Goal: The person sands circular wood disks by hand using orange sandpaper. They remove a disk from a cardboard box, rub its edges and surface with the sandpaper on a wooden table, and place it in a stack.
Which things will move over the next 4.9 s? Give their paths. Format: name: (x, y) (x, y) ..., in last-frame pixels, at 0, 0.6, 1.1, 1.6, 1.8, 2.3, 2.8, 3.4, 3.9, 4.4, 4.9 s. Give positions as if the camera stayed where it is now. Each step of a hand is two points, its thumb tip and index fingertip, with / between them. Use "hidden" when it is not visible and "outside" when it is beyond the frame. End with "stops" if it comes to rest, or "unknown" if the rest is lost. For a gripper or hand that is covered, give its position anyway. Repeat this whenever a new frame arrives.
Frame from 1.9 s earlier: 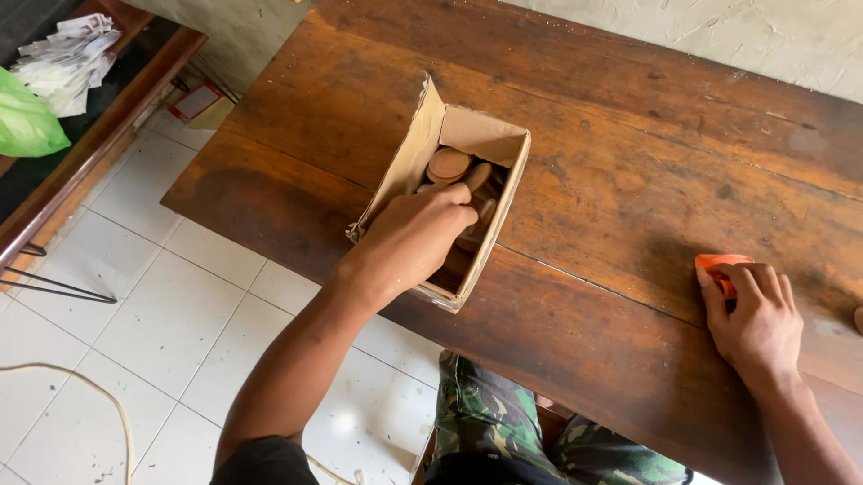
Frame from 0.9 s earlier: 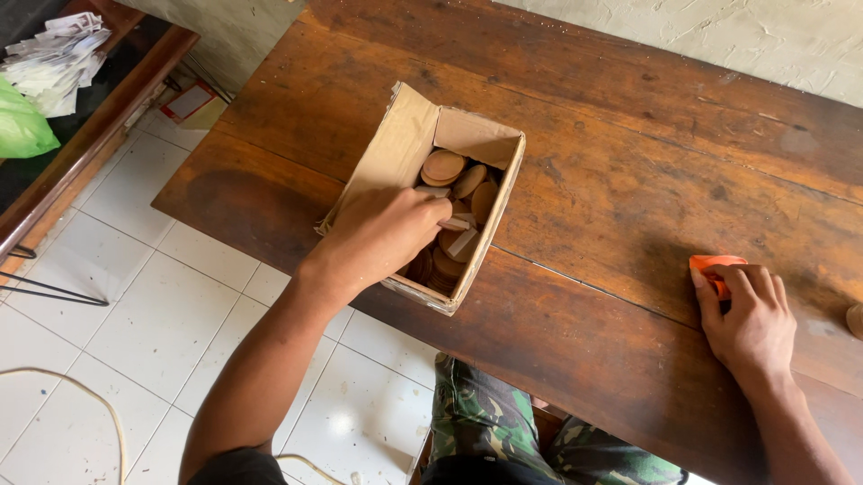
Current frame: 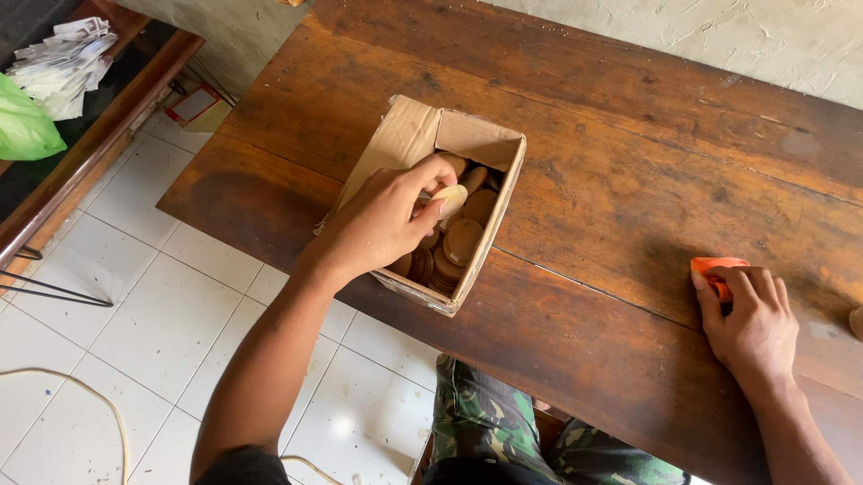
round wooden disk: (449, 201) (525, 230) (698, 303) (739, 297) (742, 291) (723, 267) (716, 256) (716, 253) (718, 255) (713, 256) (707, 254)
orange sandpaper: (717, 275) (723, 274) (732, 272) (800, 286) (790, 282) (782, 292) (748, 266) (745, 270) (764, 267) (713, 277) (761, 263)
left hand: (434, 204)/(445, 192) (529, 216)/(518, 209) (704, 283)/(702, 272) (740, 285)/(727, 278) (742, 279)/(726, 281) (715, 261)/(706, 270) (710, 259)/(699, 269) (701, 257)/(695, 270) (702, 258)/(698, 269) (694, 258)/(689, 267) (690, 261)/(685, 268)
right hand: (699, 281)/(713, 277) (702, 280)/(719, 276) (710, 280)/(728, 274) (820, 273)/(796, 306) (811, 269)/(789, 299) (766, 287)/(770, 274) (748, 292)/(740, 262) (747, 301)/(729, 277) (748, 298)/(737, 276) (709, 313)/(695, 298) (750, 295)/(742, 272)

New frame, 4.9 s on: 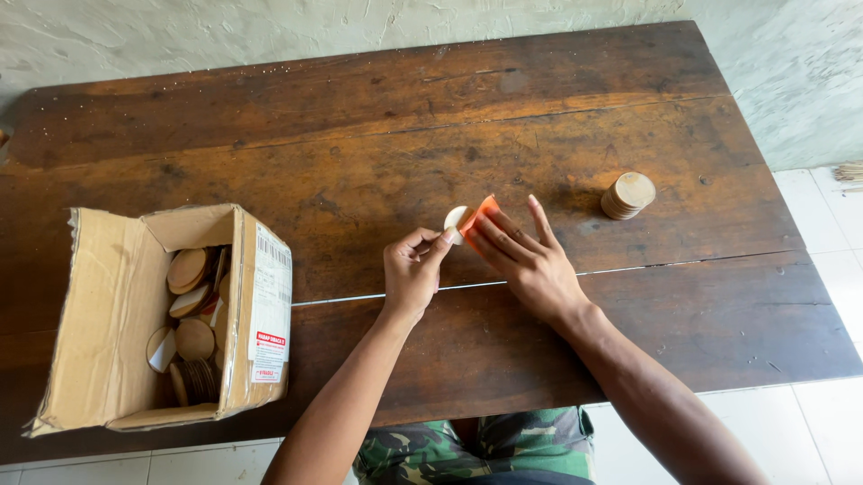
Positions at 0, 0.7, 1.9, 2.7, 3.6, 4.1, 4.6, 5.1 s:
orange sandpaper: (479, 221) (473, 231) (481, 222) (466, 243) (477, 227) (491, 217) (463, 246) (478, 229)
right hand: (486, 251)/(470, 235) (479, 265)/(463, 253) (485, 255)/(467, 238) (471, 277)/(456, 264) (481, 261)/(464, 243) (487, 255)/(470, 235) (471, 275)/(451, 257) (489, 258)/(468, 240)

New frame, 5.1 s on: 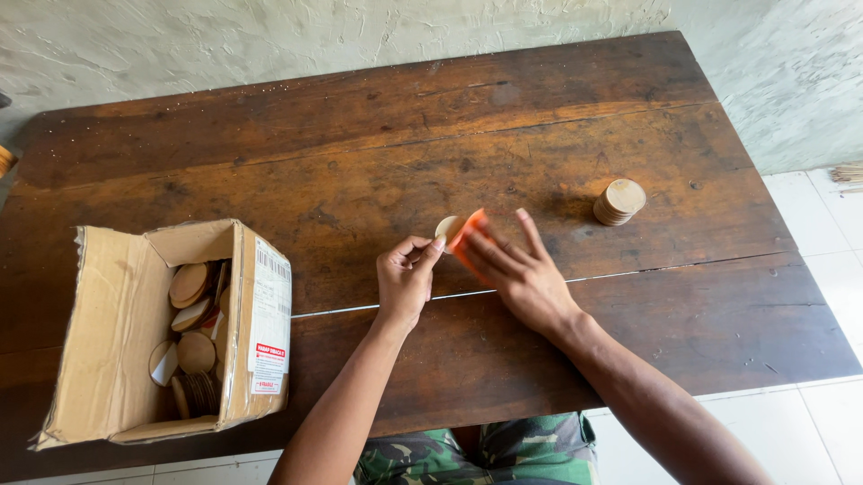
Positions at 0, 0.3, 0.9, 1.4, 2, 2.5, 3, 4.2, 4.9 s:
round wooden disk: (452, 233) (452, 233) (452, 233) (453, 233) (451, 232) (447, 231) (445, 237) (444, 241) (442, 249)
orange sandpaper: (471, 237) (471, 238) (473, 237) (457, 260) (461, 248) (464, 244) (467, 244) (454, 261) (460, 252)
right hand: (482, 265)/(461, 249) (479, 264)/(461, 246) (484, 262)/(466, 241) (467, 282)/(447, 268) (469, 278)/(453, 260) (472, 274)/(456, 259) (474, 273)/(460, 256) (467, 286)/(449, 274) (473, 278)/(454, 261)

